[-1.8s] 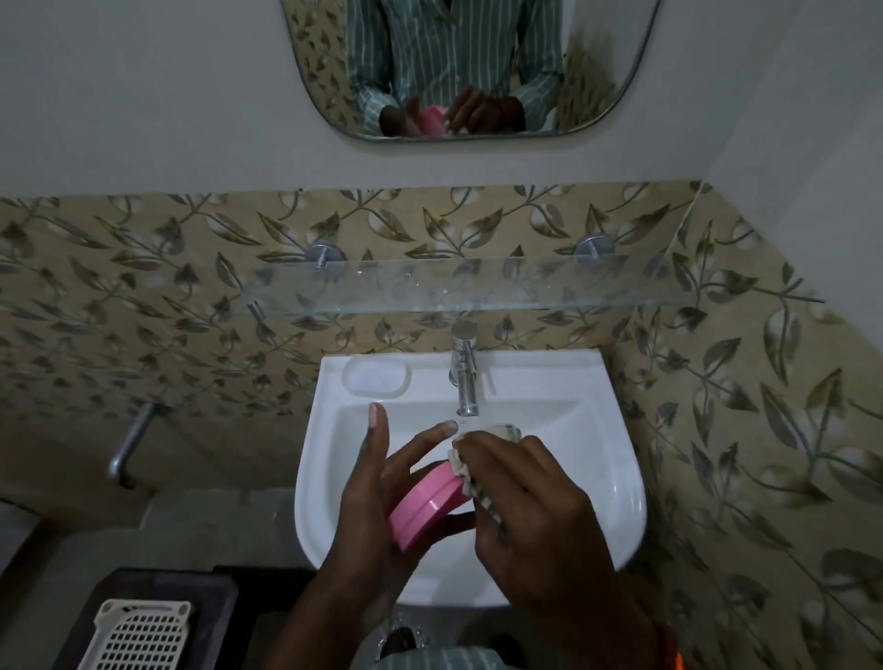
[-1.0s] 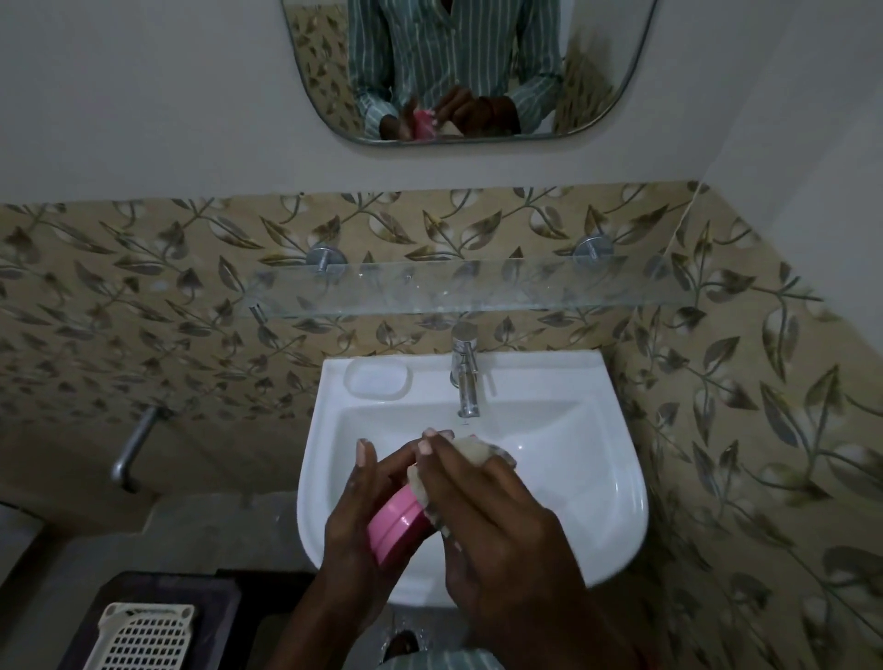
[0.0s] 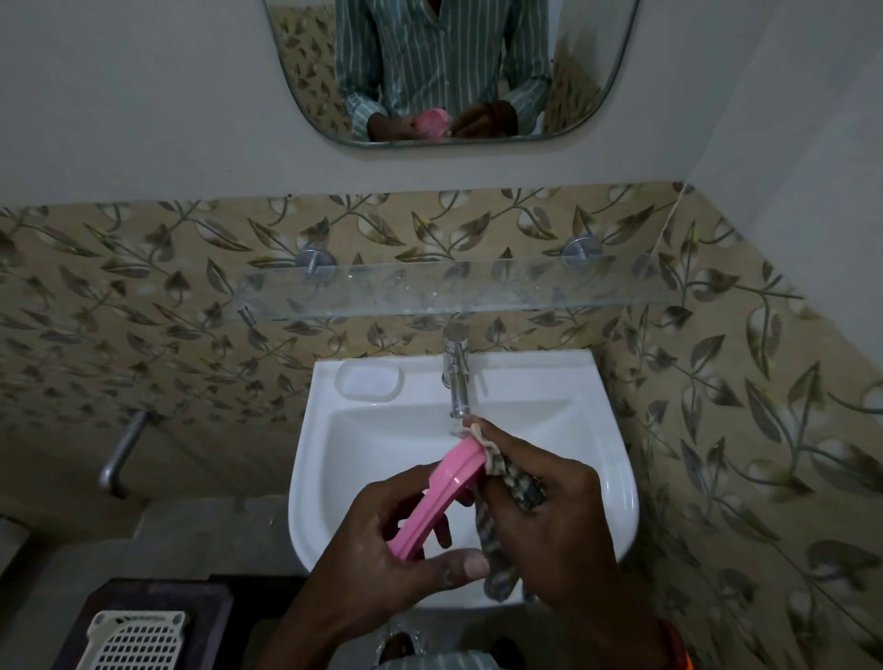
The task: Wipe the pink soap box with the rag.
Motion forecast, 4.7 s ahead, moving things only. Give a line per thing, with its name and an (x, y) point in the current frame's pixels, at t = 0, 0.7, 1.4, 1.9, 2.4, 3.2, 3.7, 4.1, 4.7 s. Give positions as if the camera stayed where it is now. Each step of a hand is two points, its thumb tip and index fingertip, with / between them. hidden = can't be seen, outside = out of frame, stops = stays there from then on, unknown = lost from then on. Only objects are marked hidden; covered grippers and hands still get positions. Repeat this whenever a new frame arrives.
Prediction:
pink soap box: (437, 499) (435, 484) (427, 448) (429, 434) (443, 503) (417, 482) (394, 487) (379, 475) (362, 467)
checkered rag: (505, 495) (503, 499) (423, 518) (452, 511) (531, 547) (488, 460) (417, 441) (403, 432) (397, 428)
left hand: (486, 557)/(479, 492) (452, 498)/(478, 474) (389, 421)/(463, 449) (396, 399)/(457, 426) (378, 386)/(478, 427) (377, 411)/(456, 437) (376, 413)/(429, 423) (344, 397)/(419, 415) (344, 409)/(404, 405)
right hand: (483, 471)/(483, 410) (475, 457)/(486, 406) (429, 537)/(398, 489) (411, 538)/(416, 474) (478, 509)/(471, 501) (465, 464)/(460, 438) (410, 483)/(399, 427) (406, 469)/(390, 423) (396, 460)/(381, 418)

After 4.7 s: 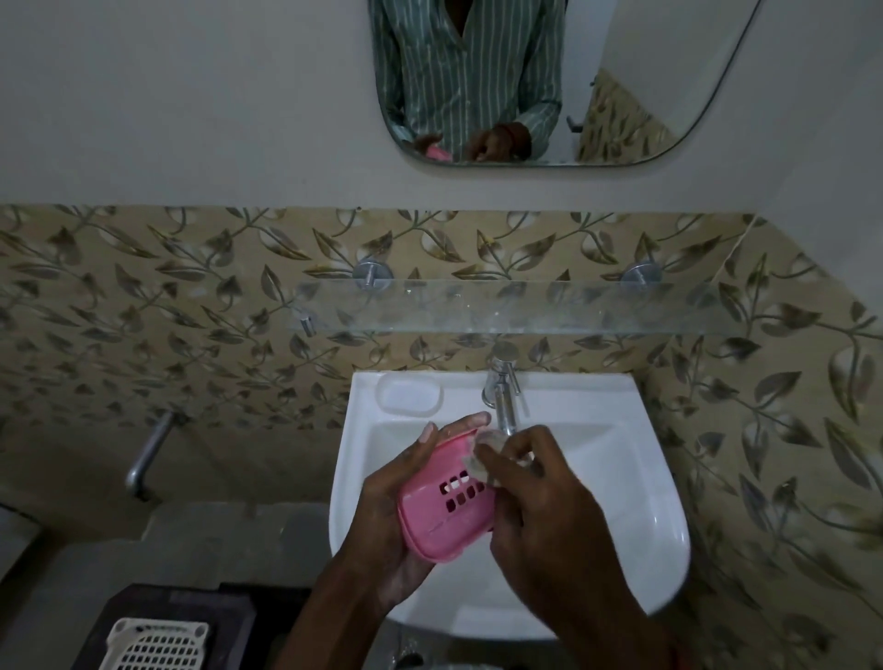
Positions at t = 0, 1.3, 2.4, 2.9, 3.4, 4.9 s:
pink soap box: (454, 495) (451, 493) (481, 471) (445, 494) (457, 489) hidden
checkered rag: (487, 455) (468, 468) (410, 509) (460, 481) (487, 453) (468, 529)
left hand: (448, 434)/(485, 429) (422, 402)/(491, 419) (427, 398)/(501, 435) (456, 445)/(492, 425) (471, 451)/(491, 417) unknown
right hand: (488, 488)/(468, 443) (470, 490)/(459, 458) (429, 512)/(403, 489) (474, 488)/(453, 461) (493, 470)/(472, 428) (468, 530)/(448, 492)

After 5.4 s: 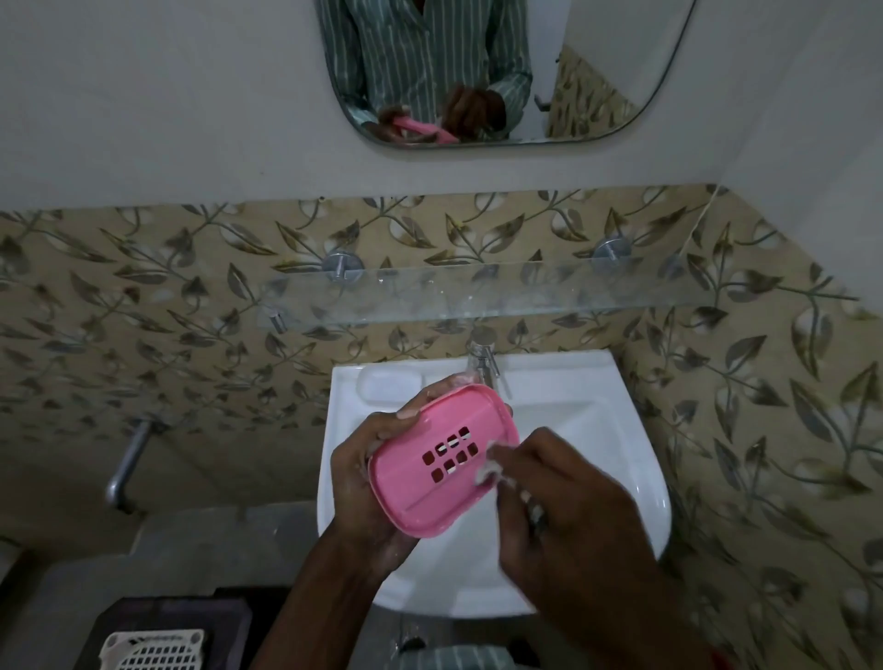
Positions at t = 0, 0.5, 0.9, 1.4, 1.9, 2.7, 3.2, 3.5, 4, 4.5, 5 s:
pink soap box: (444, 459) (471, 443) (475, 462) (443, 511) (460, 495) (465, 499) (461, 503) (445, 488) (460, 500) (462, 474) (464, 471)
checkered rag: (497, 477) (443, 518) (436, 538) (491, 557) (478, 576) (506, 535) (510, 452) (515, 468) (526, 472) (468, 517) (486, 569)
left hand: (446, 397)/(463, 421) (444, 389)/(490, 404) (453, 434)/(495, 434) (433, 478)/(491, 445) (447, 456)/(492, 443) (446, 491)/(486, 453) (456, 465)/(501, 452) (425, 497)/(474, 450) (469, 467)/(501, 423) (470, 457)/(504, 439) (461, 438)/(483, 408)
right hand: (494, 490)/(477, 461) (415, 513)/(406, 482) (410, 519)/(404, 492) (508, 646)/(480, 576) (470, 573)/(445, 554) (473, 537)/(473, 512) (498, 443)/(502, 436) (490, 458)/(488, 446) (488, 463)/(499, 455) (433, 507)/(445, 498) (425, 586)/(440, 529)

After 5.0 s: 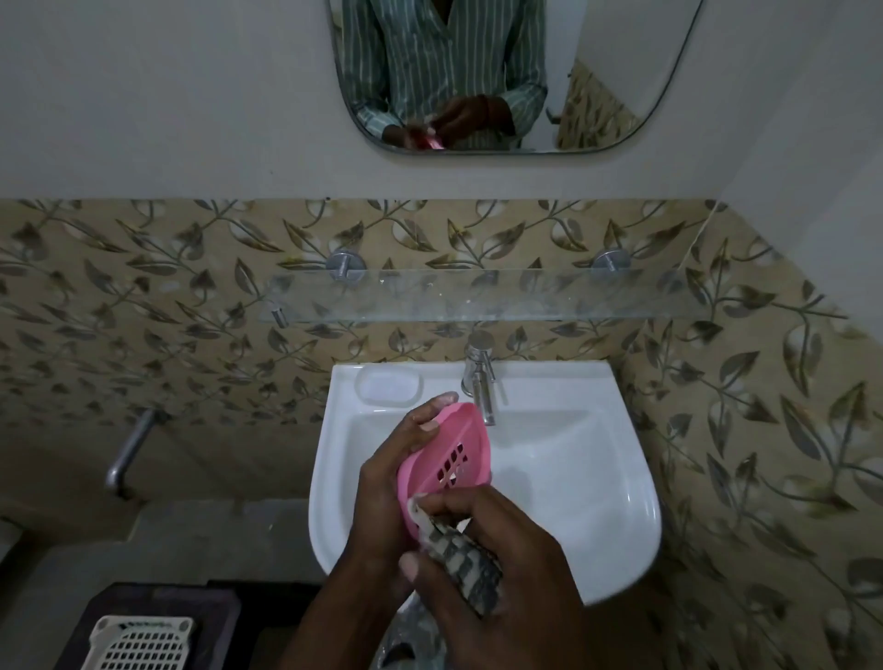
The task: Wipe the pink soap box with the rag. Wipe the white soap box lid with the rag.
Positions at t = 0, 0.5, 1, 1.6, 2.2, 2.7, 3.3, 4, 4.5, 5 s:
pink soap box: (447, 466) (485, 504) (469, 496) (486, 522) (398, 472) (342, 467) (361, 472) (457, 512) (439, 512) (438, 513)
checkered rag: (458, 558) (604, 562) (612, 471) (507, 495) (467, 484) (425, 434) (477, 462) (494, 475) (446, 430) (442, 439)
white soap box lid: (388, 385) (388, 385) (388, 385) (388, 385) (388, 385) (385, 382) (408, 444) (429, 464) stops
left hand: (445, 433)/(470, 406) (457, 434)/(497, 481) (444, 422)/(512, 472) (459, 435)/(512, 467) (366, 417)/(413, 444) (334, 436)/(332, 412) (348, 422)/(377, 439) (413, 413)/(453, 441) (438, 397)/(465, 426) (436, 398)/(461, 417)
right hand: (399, 571)/(416, 517) (548, 492)/(551, 475) (588, 422)/(612, 382) (498, 513)/(488, 468) (457, 443)/(451, 428) (397, 383)/(428, 385) (447, 422)/(455, 432) (461, 458)/(479, 431) (439, 468)/(432, 447) (451, 467)/(435, 446)

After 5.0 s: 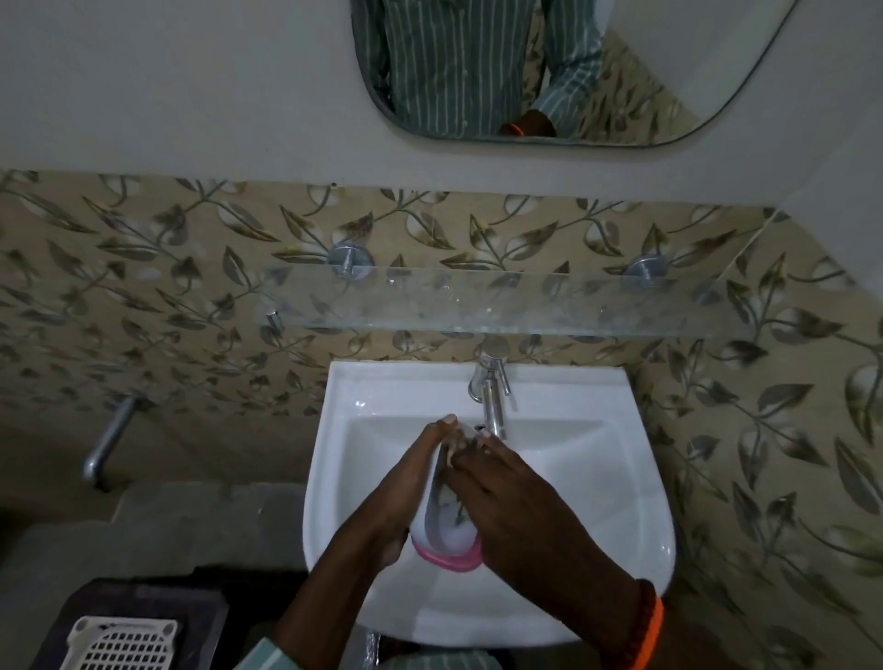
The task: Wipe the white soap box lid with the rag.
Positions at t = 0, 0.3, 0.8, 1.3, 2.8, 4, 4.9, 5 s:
pink soap box: (453, 558) (466, 539) (514, 440) (525, 433) (511, 503) (495, 563) (504, 464) (505, 454)
checkered rag: (457, 470) (452, 477) (464, 508) (476, 485) (553, 444) (549, 482) (584, 471) (603, 471)
white soap box lid: (444, 503) (449, 477) (474, 449) (468, 436) (476, 523) hidden (536, 557) (537, 546)
left hand: (453, 425)/(478, 445) (432, 412)/(460, 421) (446, 402)/(474, 416) (463, 437)/(476, 419) (472, 427)/(504, 475) (524, 498)/(529, 474) (536, 502)/(534, 457) (537, 493)/(534, 455)
right hand: (467, 504)/(448, 476) (476, 489)/(454, 474) (474, 495)/(443, 479) (463, 484)/(461, 423) (547, 421)/(551, 383) (512, 497)/(508, 454) (556, 495)/(533, 452) (567, 488)/(543, 447)

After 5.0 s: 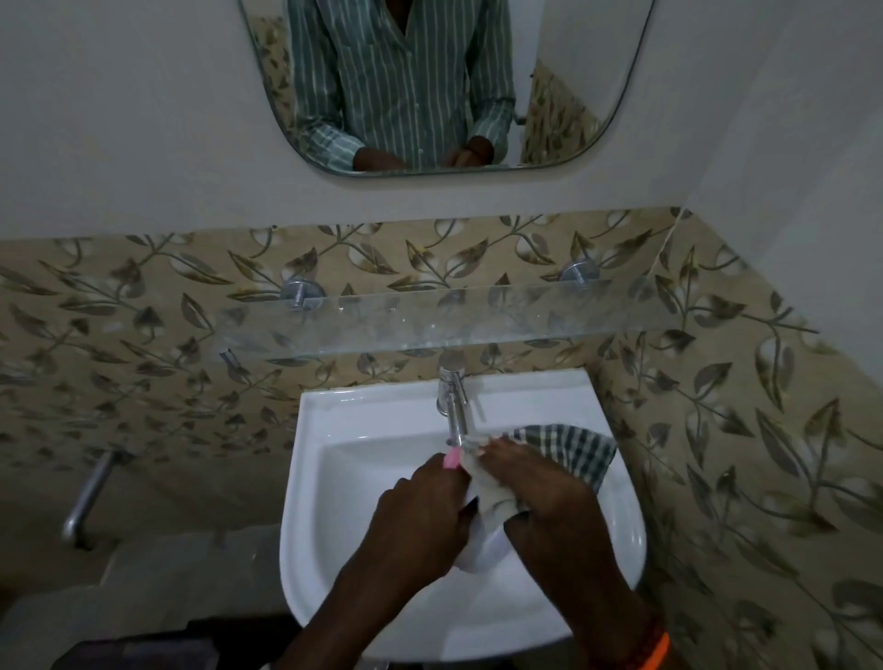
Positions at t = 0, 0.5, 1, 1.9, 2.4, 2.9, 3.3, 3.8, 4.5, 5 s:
pink soap box: (453, 459) (439, 446) (449, 436) hidden hidden (462, 431) (470, 431) (424, 451) (419, 451) (394, 420)
checkered rag: (538, 463) (537, 474) (518, 511) (476, 484) (449, 466) (501, 448) (480, 510) (514, 490) (493, 505) (521, 487)
white soap box lid: (483, 541) (488, 491) (478, 502) hidden hidden (424, 470) (436, 471) (469, 441) (458, 454) (444, 424)
left hand: (484, 492)/(481, 456) (474, 468)/(451, 475) (469, 460)/(462, 446) unknown
right hand: (507, 483)/(482, 447) (539, 481)/(535, 436) (517, 494)/(502, 437) unknown

